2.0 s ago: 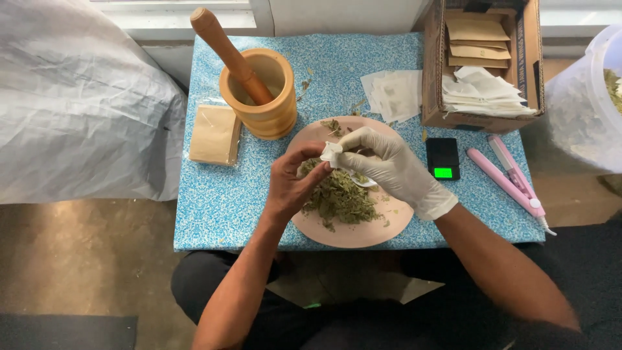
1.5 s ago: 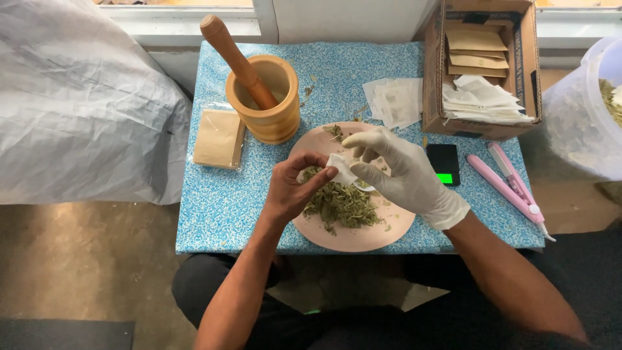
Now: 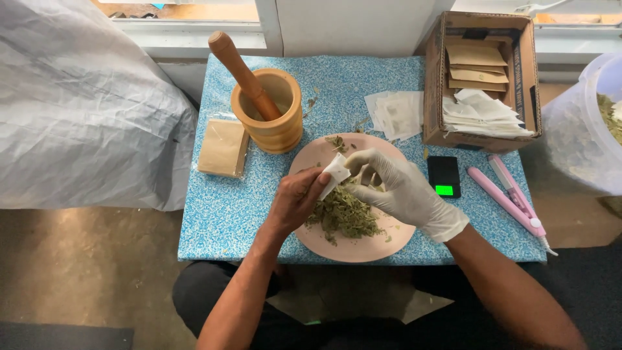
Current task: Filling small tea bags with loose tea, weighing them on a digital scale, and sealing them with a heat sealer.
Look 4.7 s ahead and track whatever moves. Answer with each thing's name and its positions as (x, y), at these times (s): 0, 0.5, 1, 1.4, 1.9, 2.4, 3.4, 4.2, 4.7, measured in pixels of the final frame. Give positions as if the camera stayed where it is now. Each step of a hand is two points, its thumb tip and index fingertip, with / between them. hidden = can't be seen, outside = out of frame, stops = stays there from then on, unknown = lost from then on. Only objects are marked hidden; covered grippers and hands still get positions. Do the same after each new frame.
small white tea bag: (334, 174) (337, 176) (332, 175) (315, 168) (319, 172) (333, 177) (338, 182) (315, 165) (321, 167)
white plastic spoon: (367, 196) (367, 196) (367, 196) (376, 195) (376, 193) (393, 162) (365, 171) (401, 204) (394, 232)
left hand: (326, 175)/(336, 171) (327, 177)/(336, 166) (339, 188)/(334, 163) (324, 182)/(313, 151) (326, 186)/(319, 156) (336, 192)/(333, 163) (344, 195)/(341, 163) (325, 180)/(315, 149) (333, 181)/(319, 153)
right hand: (344, 186)/(342, 167) (352, 181)/(343, 174) (353, 179)/(342, 160) (395, 205)/(402, 191) (392, 199)/(406, 201) (426, 167)/(419, 154) (405, 153)/(401, 175) (430, 202)/(417, 192) (413, 223)/(410, 218)

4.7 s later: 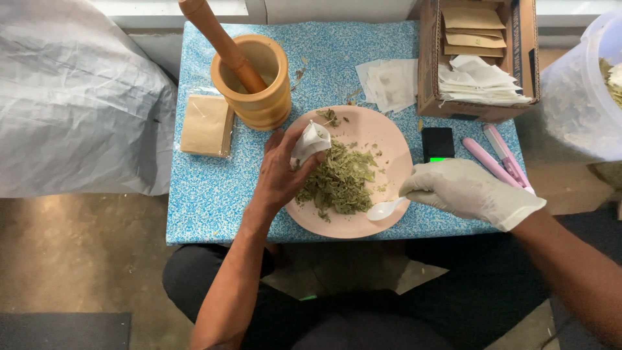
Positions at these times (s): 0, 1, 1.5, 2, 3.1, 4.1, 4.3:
small white tea bag: (311, 143) (315, 143) (325, 150) (332, 155) stops
white plastic spoon: (388, 207) (385, 160) (386, 142) (380, 130) (367, 132) stops
left hand: (324, 157)/(309, 127) (325, 154)/(307, 126) (335, 161)/(321, 130) (342, 169)/(330, 135) stops
right hand: (407, 198)/(404, 192) (405, 161)/(400, 157) (410, 145)/(404, 137) (405, 130)/(393, 124) (391, 128)/(396, 132) stops

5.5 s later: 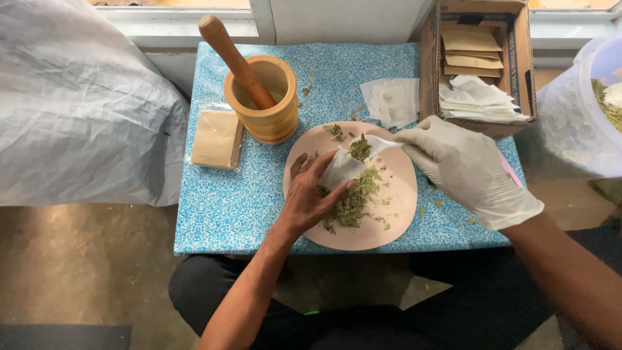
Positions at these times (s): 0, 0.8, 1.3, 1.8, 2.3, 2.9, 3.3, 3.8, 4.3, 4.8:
small white tea bag: (341, 169) (340, 169) (326, 160) (316, 154) (316, 155) (318, 155) (318, 156) (322, 159) (331, 164) (339, 170)
white plastic spoon: (381, 145) (381, 146) (385, 143) (360, 154) (381, 153) (378, 223) (370, 203) (376, 185) (388, 158) (377, 147)
left hand: (351, 186)/(339, 153) (352, 186)/(340, 153) (338, 177)/(323, 147) (332, 171)/(312, 139) (329, 170)/(311, 136) (331, 172)/(314, 139) (332, 173)/(315, 141) (334, 178)/(317, 143) (342, 181)/(324, 145) (348, 188)/(338, 155)
right hand: (404, 153)/(394, 135) (405, 154)/(393, 137) (406, 146)/(398, 138) (376, 157)/(373, 151) (405, 152)/(401, 153) (397, 214)/(397, 212) (391, 199)/(386, 196) (398, 184)/(392, 179) (416, 161)/(408, 152) (403, 152)/(393, 137)

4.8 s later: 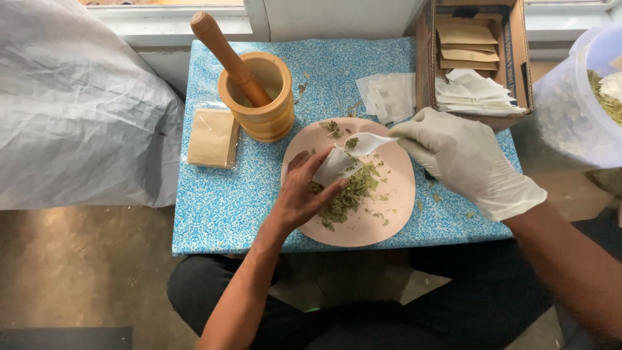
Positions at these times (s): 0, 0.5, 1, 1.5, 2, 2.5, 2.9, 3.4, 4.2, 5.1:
white plastic spoon: (374, 142) (362, 141) (393, 148) (388, 168) (392, 154) (384, 143) (369, 147) (363, 151) (386, 143) (373, 165)
left hand: (346, 184)/(335, 151) (344, 181)/(335, 149) (339, 176)/(330, 145) (344, 180)/(329, 143) (346, 181)/(332, 144) (348, 183)/(341, 148) (347, 183)/(339, 147) (334, 169)/(341, 148) (325, 163)/(338, 159) (319, 158)/(333, 151)
right hand: (400, 146)/(390, 132) (403, 130)/(386, 126) (417, 147)/(419, 137) (408, 167)/(410, 168) (413, 155)/(407, 149) (407, 146)/(395, 135) (397, 150)/(389, 137) (395, 138)/(388, 145) (412, 145)/(409, 132) (382, 179)/(387, 168)

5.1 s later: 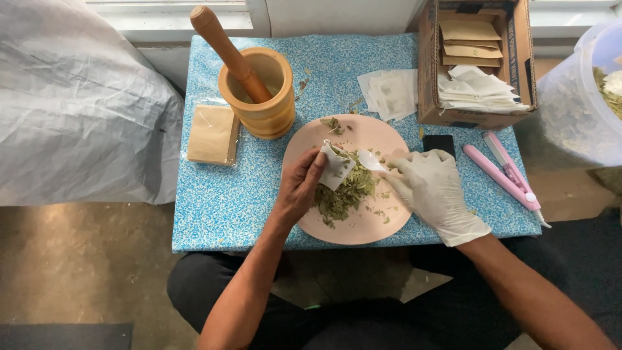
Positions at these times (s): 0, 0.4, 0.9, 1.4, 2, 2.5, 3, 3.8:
left hand: (320, 156)/(334, 148) (327, 158)/(342, 152) (333, 163)/(341, 155) (335, 164)/(332, 161) (349, 175)/(340, 171) (342, 172)/(336, 151) (330, 164)/(335, 141) (320, 158)/(323, 147)
right hand: (383, 177)/(388, 166) (352, 173)/(352, 160) (356, 160)/(355, 156) (366, 153)/(357, 147) (341, 164)/(348, 152) (360, 158)/(353, 160) (356, 165)/(350, 146) (368, 160)/(371, 150)

